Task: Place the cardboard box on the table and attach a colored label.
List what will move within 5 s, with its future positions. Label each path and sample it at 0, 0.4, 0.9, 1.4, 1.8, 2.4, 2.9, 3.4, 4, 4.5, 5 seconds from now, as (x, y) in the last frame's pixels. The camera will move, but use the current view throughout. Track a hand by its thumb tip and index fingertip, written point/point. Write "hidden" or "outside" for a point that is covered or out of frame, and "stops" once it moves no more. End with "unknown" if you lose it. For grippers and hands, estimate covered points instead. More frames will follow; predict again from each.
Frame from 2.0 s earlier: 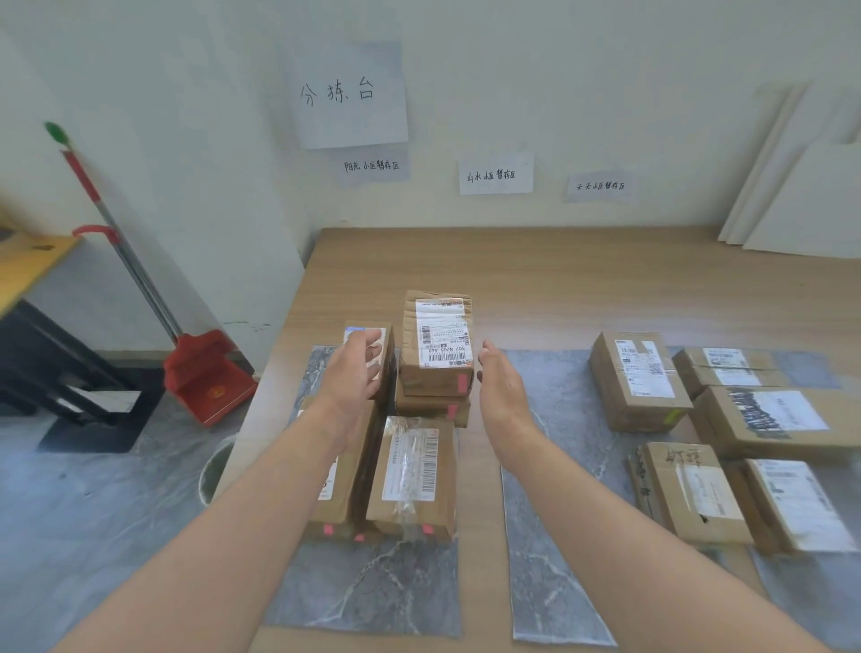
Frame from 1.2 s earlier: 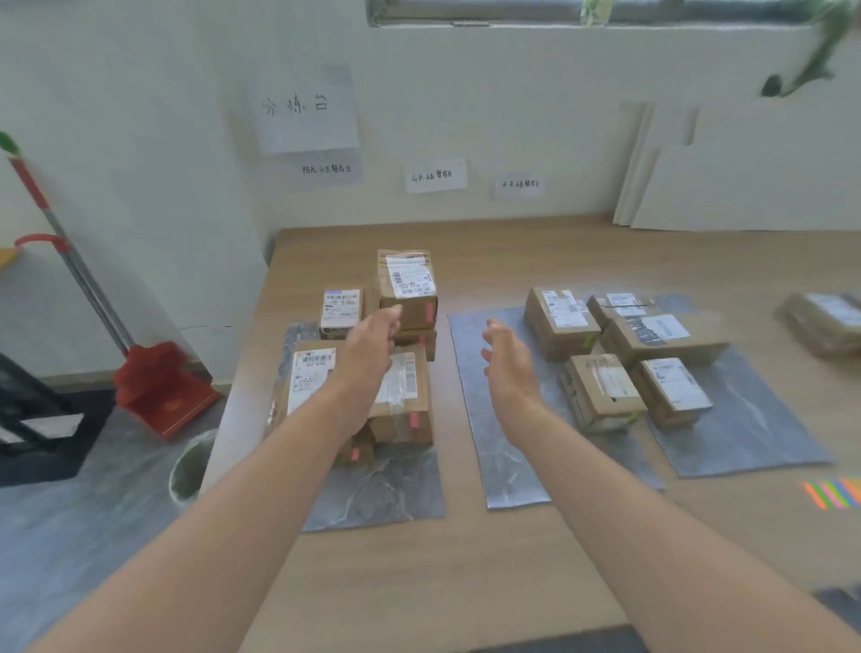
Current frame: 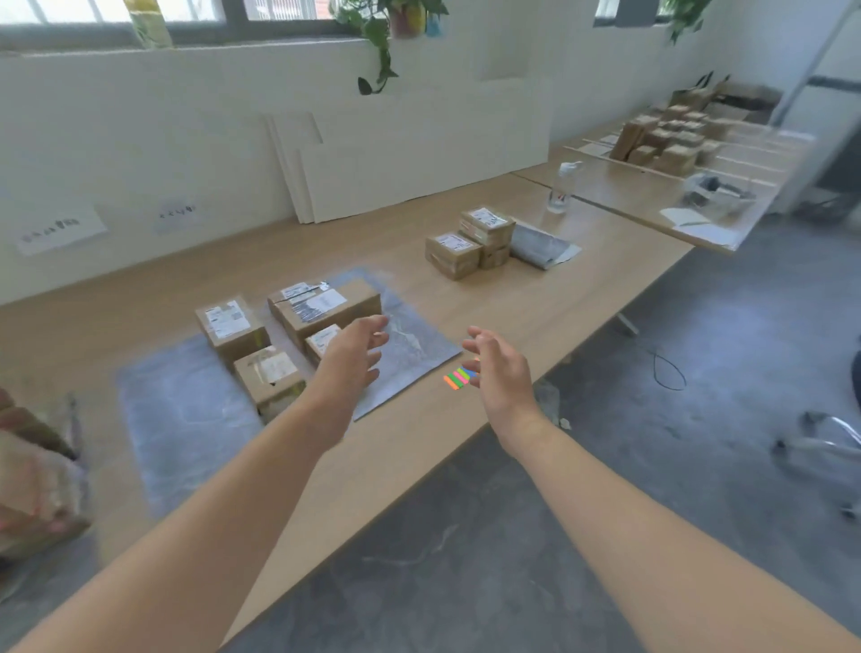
cardboard box marked 100291: (453, 254) (453, 254) (453, 254) (453, 254) (453, 254) (453, 254) (450, 261) (445, 262) (456, 213) (445, 163) (413, 151)
left hand: (389, 319)/(396, 324) (445, 290)/(449, 294) (461, 254)/(466, 259) (462, 242)/(465, 246) (465, 236)/(465, 241) (456, 243)/(463, 240) (445, 238)/(450, 249) (431, 250)/(444, 250) (435, 199)/(446, 206) (417, 143)/(432, 156) (375, 128)/(395, 145)
right hand: (479, 335)/(466, 328) (522, 311)/(507, 304) (522, 268)/(511, 266) (508, 243)/(499, 246) (504, 238)/(496, 239) (481, 236)/(477, 239) (472, 247)/(469, 252) (470, 246)/(466, 251) (488, 191)/(475, 200) (489, 143)/(472, 158) (468, 133)/(449, 156)

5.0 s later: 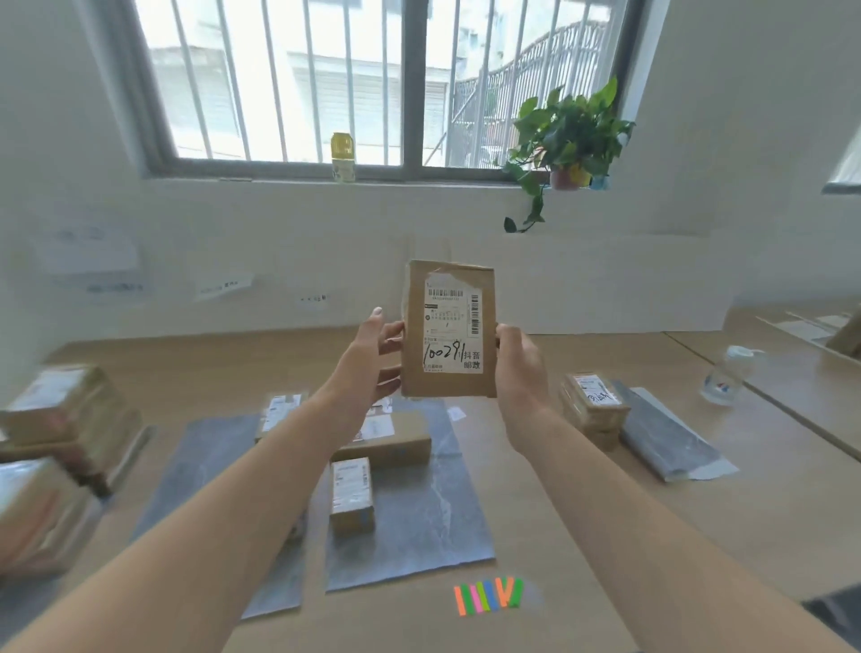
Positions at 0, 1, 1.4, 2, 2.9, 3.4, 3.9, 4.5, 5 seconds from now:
cardboard box marked 100291: (449, 330) (213, 442) (177, 501) (217, 614) outside outside stops
left hand: (378, 312)/(413, 327) (70, 449)/(142, 449) (44, 508)/(103, 510) (118, 615)/(159, 624) outside (256, 574)/(279, 570) (385, 558)/(400, 565) (451, 568)/(462, 578) (465, 586)/(475, 586)
right hand: (502, 335)/(478, 352) (242, 451)/(237, 441) (196, 507)/(183, 516) (244, 609)/(228, 615) outside (370, 626)/(362, 629) (474, 600)/(464, 594) (492, 607)/(486, 588) (485, 608)/(487, 598)

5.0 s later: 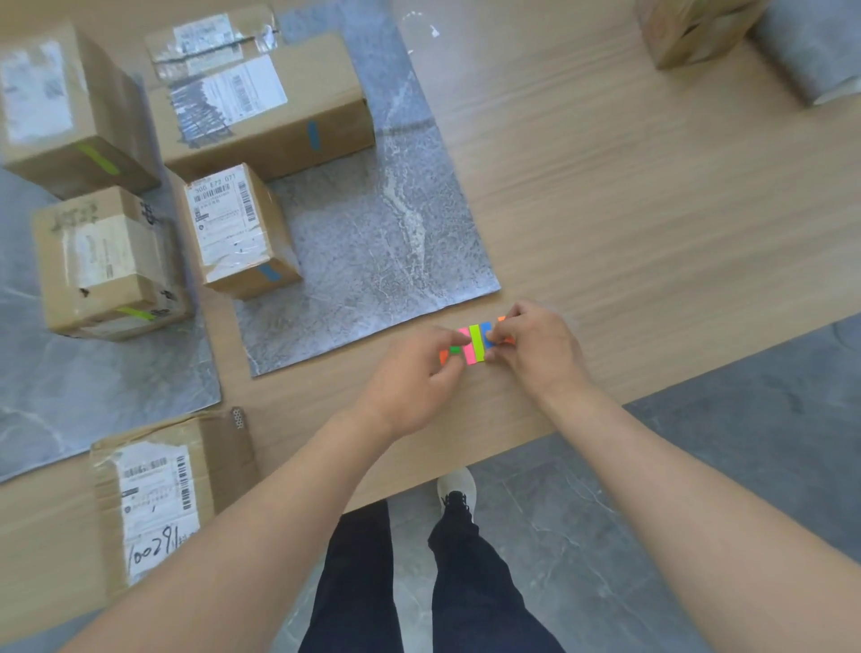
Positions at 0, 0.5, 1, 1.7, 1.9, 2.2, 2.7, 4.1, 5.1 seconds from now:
blue sticky flag: (487, 335) (487, 335) (487, 335) (487, 335) (487, 335) (487, 335) (490, 347) (464, 326) (177, 521)
left hand: (457, 354)/(473, 344) (453, 391)/(460, 374) (454, 400)/(473, 370) (455, 406)/(483, 367) (457, 405)/(485, 365) (454, 406)/(482, 368) (455, 405)/(481, 366) (457, 329)/(454, 338) (169, 518)/(169, 521)
right hand: (489, 354)/(492, 342) (490, 347)/(492, 335) (503, 352)/(504, 350) (489, 347)/(496, 347) (501, 345)/(498, 349) (499, 350)/(499, 352) (498, 359)/(496, 363) (475, 345)/(478, 342) (267, 478)/(265, 437)

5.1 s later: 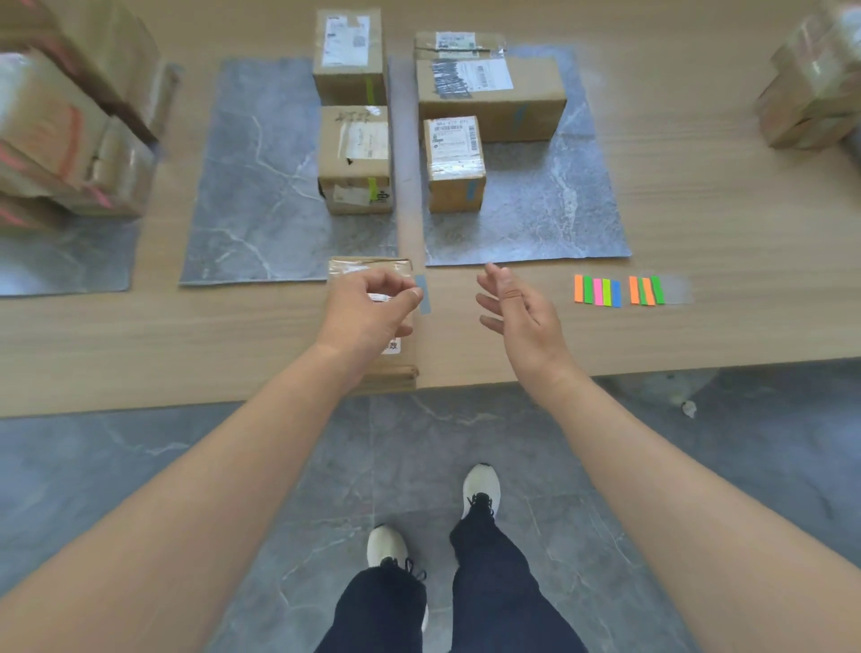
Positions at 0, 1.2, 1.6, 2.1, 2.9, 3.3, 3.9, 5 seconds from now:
cardboard box marked 100291: (373, 323) (373, 323) (373, 323) (368, 324) (353, 228) (447, 102) (604, 105) (567, 150)
blue sticky flag: (422, 294) (384, 383) (384, 384) (384, 385) (381, 310) (480, 204) (622, 168) (576, 217)
left hand: (416, 291)/(413, 295) (374, 393)/(383, 395) (309, 391)/(327, 403) (296, 337)/(322, 337) (231, 220)/(297, 229) (309, 55)/(380, 79) (555, 77)/(575, 104) (542, 106)/(518, 143)
right hand: (502, 276)/(485, 266) (390, 379)/(396, 375) (399, 381)/(395, 367) (407, 328)/(406, 309) (428, 243)/(382, 249) (552, 113)/(496, 124) (679, 93)/(629, 123) (646, 135)/(610, 162)

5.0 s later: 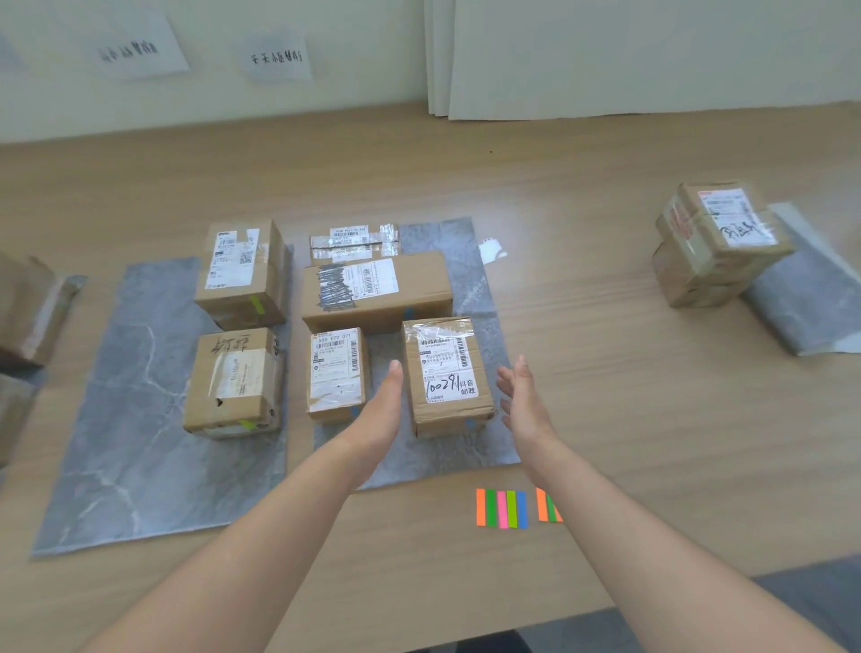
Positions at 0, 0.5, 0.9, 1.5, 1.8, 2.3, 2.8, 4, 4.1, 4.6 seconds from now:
cardboard box with black signature: (727, 232) (727, 232) (727, 232) (727, 232) (727, 232) (727, 232) (727, 232) (744, 227) (754, 222) (785, 222)
left hand: (397, 357)/(395, 366) (387, 271)/(402, 282) (604, 37)/(577, 99) unknown
right hand: (517, 360)/(497, 368) (573, 309)/(538, 309) outside/(809, 181) unknown

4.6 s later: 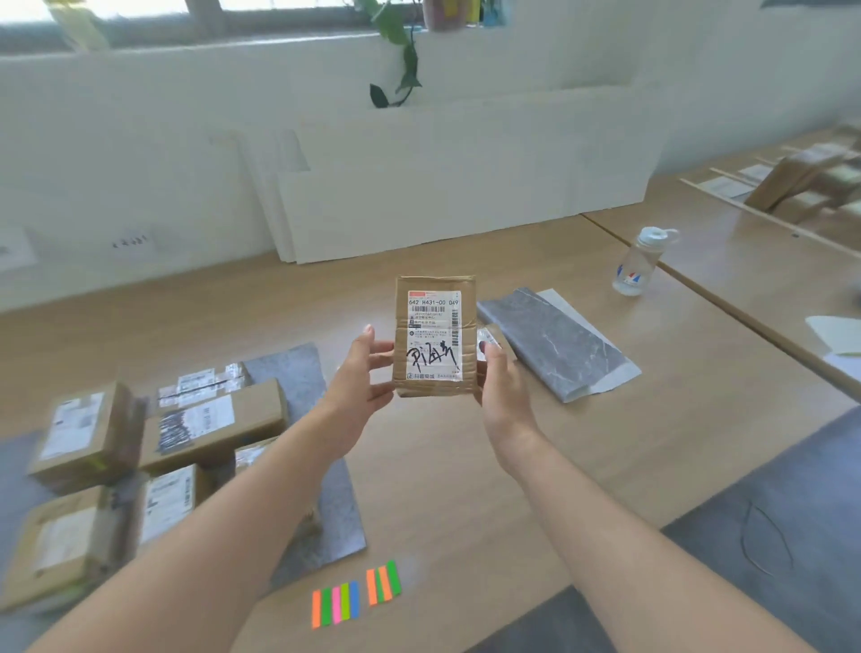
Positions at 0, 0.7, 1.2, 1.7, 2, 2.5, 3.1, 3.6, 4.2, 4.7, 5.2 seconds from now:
cardboard box with black signature: (436, 337) (349, 522) (183, 644) outside outside outside stops
blue sticky flag: (355, 599) (355, 599) (355, 599) (355, 599) (355, 599) (355, 599) (355, 599) (355, 599) (355, 599) (350, 600) (350, 568)
left hand: (370, 329)/(400, 349) (244, 577)/(297, 559) outside outside outside outside outside (252, 612)/(275, 606) (318, 618)/(332, 598) outside/(349, 618) (340, 626)/(348, 607)
right hand: (483, 345)/(454, 352) (422, 551)/(371, 573) outside outside outside outside outside (359, 622)/(343, 598) (347, 609)/(352, 589) (356, 594)/(352, 592) (365, 565)/(371, 568)

